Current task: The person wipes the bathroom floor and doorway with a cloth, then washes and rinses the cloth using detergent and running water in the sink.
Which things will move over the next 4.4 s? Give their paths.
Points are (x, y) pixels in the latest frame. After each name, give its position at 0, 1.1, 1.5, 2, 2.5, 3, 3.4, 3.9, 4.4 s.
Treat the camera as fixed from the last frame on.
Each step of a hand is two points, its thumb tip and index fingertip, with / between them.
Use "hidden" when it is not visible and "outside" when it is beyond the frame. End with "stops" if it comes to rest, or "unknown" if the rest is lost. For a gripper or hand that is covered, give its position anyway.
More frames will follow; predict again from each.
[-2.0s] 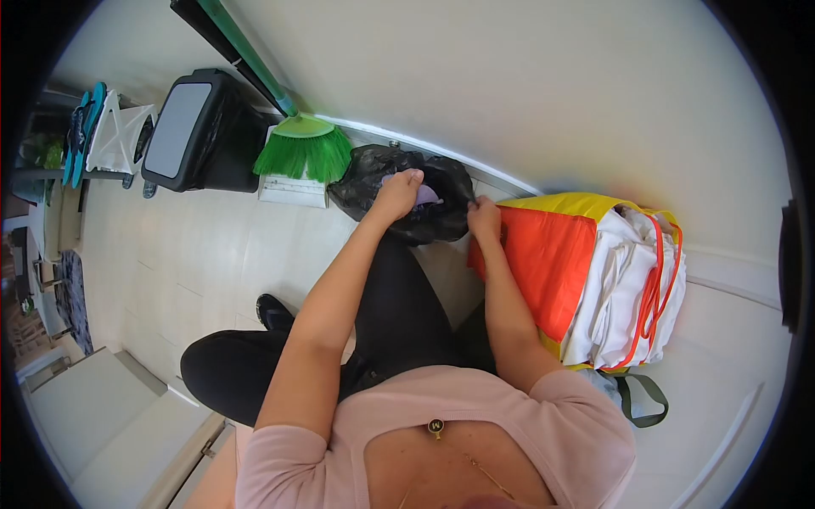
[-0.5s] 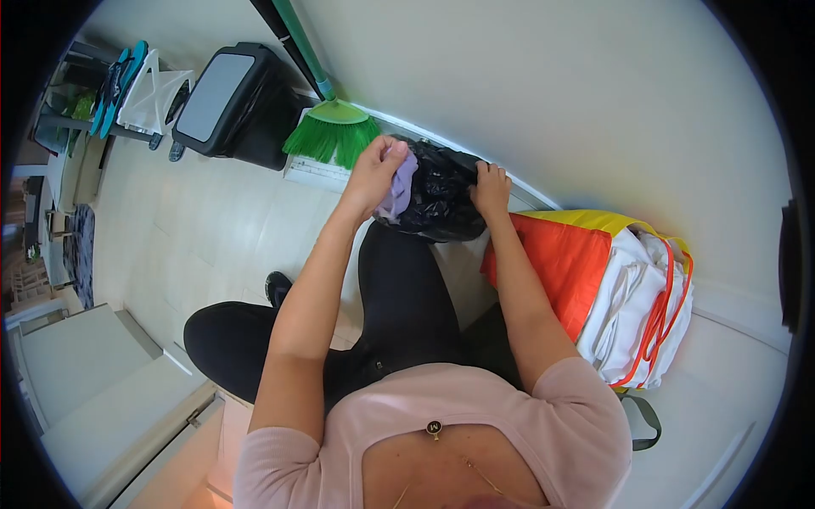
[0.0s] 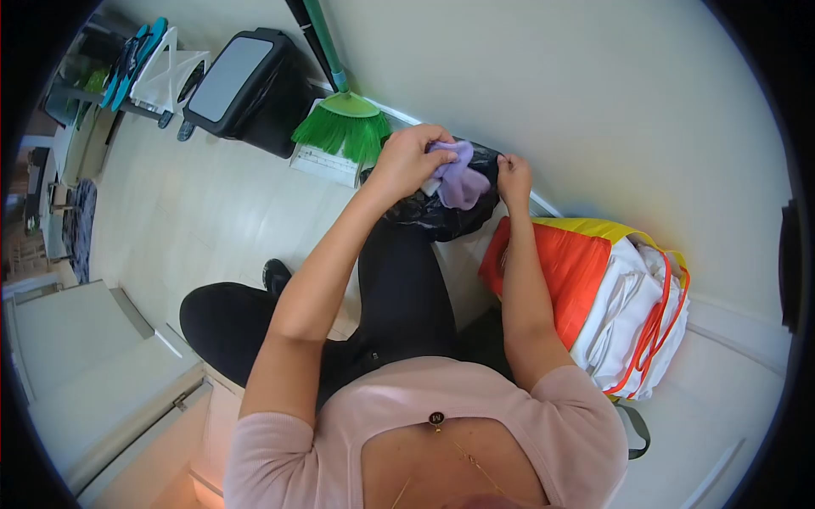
purple cloth: (457, 176) (449, 146) (405, 164) (189, 442) (308, 464) (237, 421) (331, 479) (285, 458) (327, 468)
black plastic bag: (441, 204) (413, 185) stops
left hand: (453, 153)/(449, 148) (412, 124)/(406, 124) (353, 132)/(358, 139) (199, 449)/(181, 442) (304, 456)/(304, 466) (239, 414)/(236, 419) (322, 472)/(326, 479) (291, 459)/(288, 461) (320, 464)/(327, 471)
right hand: (500, 157)/(502, 159) (467, 148)/(470, 152) (419, 145)/(423, 157) (237, 347)/(234, 337) (152, 411)/(152, 402) (117, 431)/(103, 433) (124, 440)/(107, 439) (114, 426)/(98, 424) (114, 424)/(97, 422)

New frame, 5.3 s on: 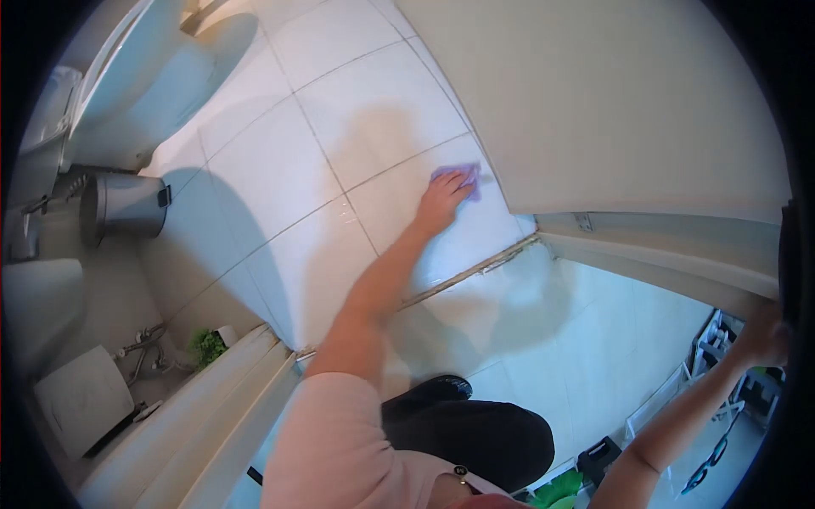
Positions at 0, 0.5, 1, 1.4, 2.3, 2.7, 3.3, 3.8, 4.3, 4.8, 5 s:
purple cloth: (460, 181) (414, 108) (524, 231) (472, 251) (487, 178) (325, 239) (384, 227) (308, 294) (473, 214) (490, 228) (455, 248)
left hand: (444, 191)/(456, 179) (419, 129)/(424, 111) (505, 242)/(524, 238) (456, 269)/(474, 261) (488, 195)/(495, 186) (330, 256)/(331, 241) (367, 247)/(367, 227) (335, 291)/(310, 286) (459, 227)/(461, 206) (472, 245)/(485, 229) (434, 257)/(454, 254)

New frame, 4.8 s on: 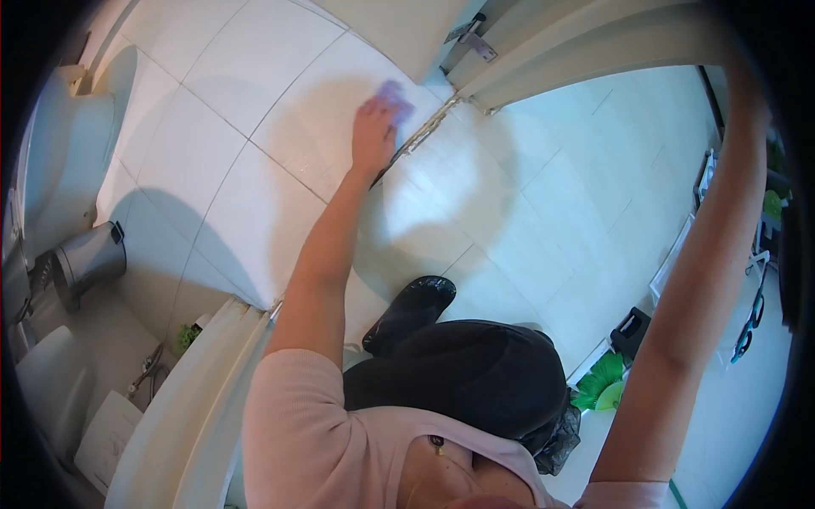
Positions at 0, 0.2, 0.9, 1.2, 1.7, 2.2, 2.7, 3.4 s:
purple cloth: (392, 103) (365, 138) (459, 213) (499, 251) (369, 126) (272, 132) (296, 125) (651, 350)
left hand: (382, 129)/(387, 106) (348, 156)/(366, 144) unknown

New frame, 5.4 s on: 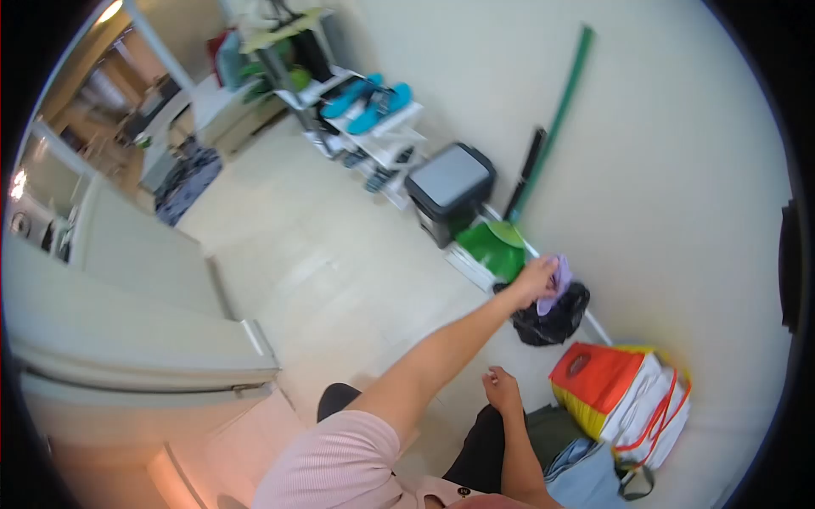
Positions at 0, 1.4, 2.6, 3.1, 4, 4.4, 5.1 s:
purple cloth: (555, 282) (185, 137) (123, 108) (80, 153) (39, 276) (33, 326) (47, 368)
left hand: (555, 264)/(558, 267) (177, 145)/(186, 153) (124, 130)/(128, 134) (83, 189)/(86, 191) (36, 285)/(37, 285) (28, 337)/(29, 337) (44, 375)/(48, 377)
right hand: (485, 376)/(491, 367) (179, 106)/(185, 111) (121, 106)/(122, 110) (76, 149)/(76, 153) (36, 273)/(36, 277) (29, 323)/(29, 328) (52, 406)/(50, 410)

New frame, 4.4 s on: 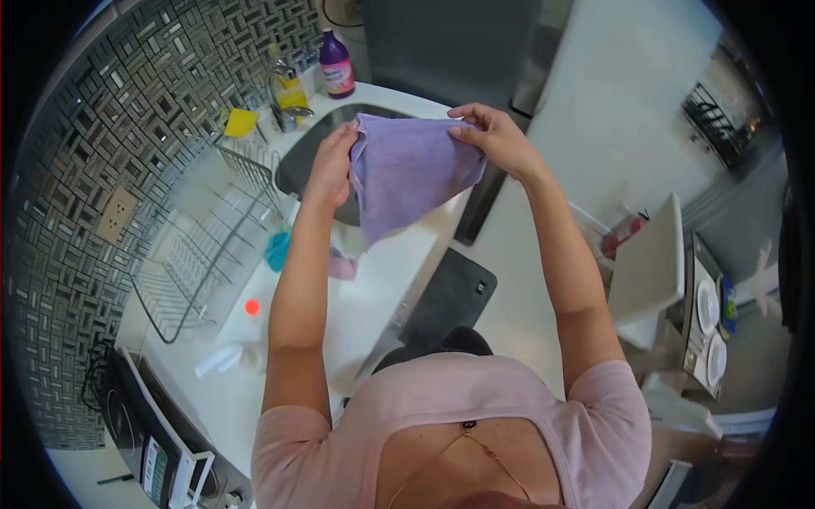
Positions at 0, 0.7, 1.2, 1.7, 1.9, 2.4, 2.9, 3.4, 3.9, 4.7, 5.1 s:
purple cloth: (410, 171) (329, 157) (343, 157) (341, 137) (348, 142) (335, 142) (331, 138) (332, 155) (335, 160) (361, 186) (363, 195)
purple detergent bottle with pink label: (336, 67) (335, 62) (335, 66) (357, 78) (352, 70) (357, 69) (341, 71) stops
left hand: (355, 125)/(370, 126) (306, 140)/(320, 144) (303, 161)/(322, 147) (314, 126)/(330, 123) (315, 130)/(332, 125) (302, 134)/(322, 129) (300, 132)/(319, 125) (304, 146)/(321, 142) (317, 144)/(324, 147) (320, 197)/(330, 191) (329, 199)/(340, 193)
right hand: (453, 133)/(451, 121) (335, 92)/(348, 71) (342, 78)/(339, 52) (359, 80)/(342, 77) (353, 74)/(338, 72) (356, 74)/(343, 73) (356, 78)/(343, 55) (326, 86)/(331, 68) (302, 110)/(292, 106) (322, 168)/(333, 179) (329, 176)/(337, 185)

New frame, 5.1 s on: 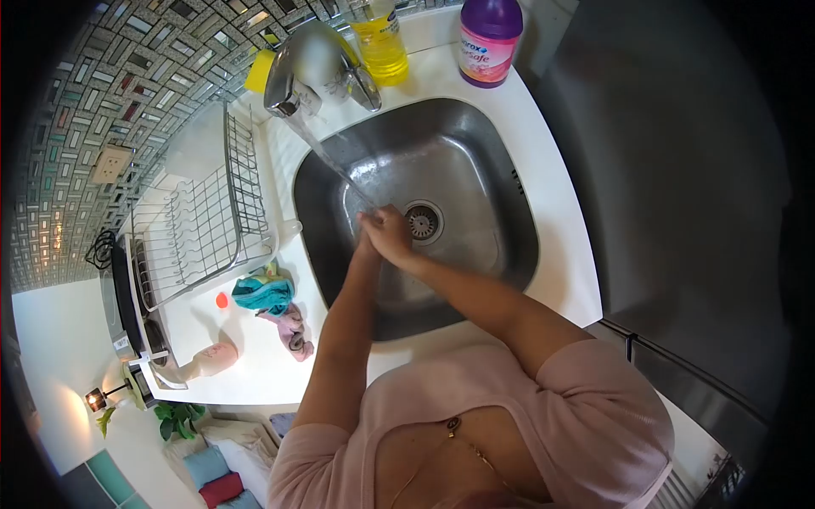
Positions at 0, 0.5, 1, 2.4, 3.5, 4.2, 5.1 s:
purple cloth: (405, 238) (400, 252) (417, 264) (422, 242) (431, 246) (436, 264) (435, 237)
left hand: (372, 204)/(389, 205) (382, 210)/(398, 208) (388, 219)/(400, 212) (398, 206)/(413, 217) (407, 203)/(417, 215) (409, 222)/(425, 219) (397, 209)/(418, 208)
right hand: (365, 210)/(375, 216) (382, 203)/(388, 211) (387, 214)/(395, 221) (403, 202)/(412, 208) (413, 205)/(422, 216) (413, 210)/(419, 217) (382, 239)/(390, 239)

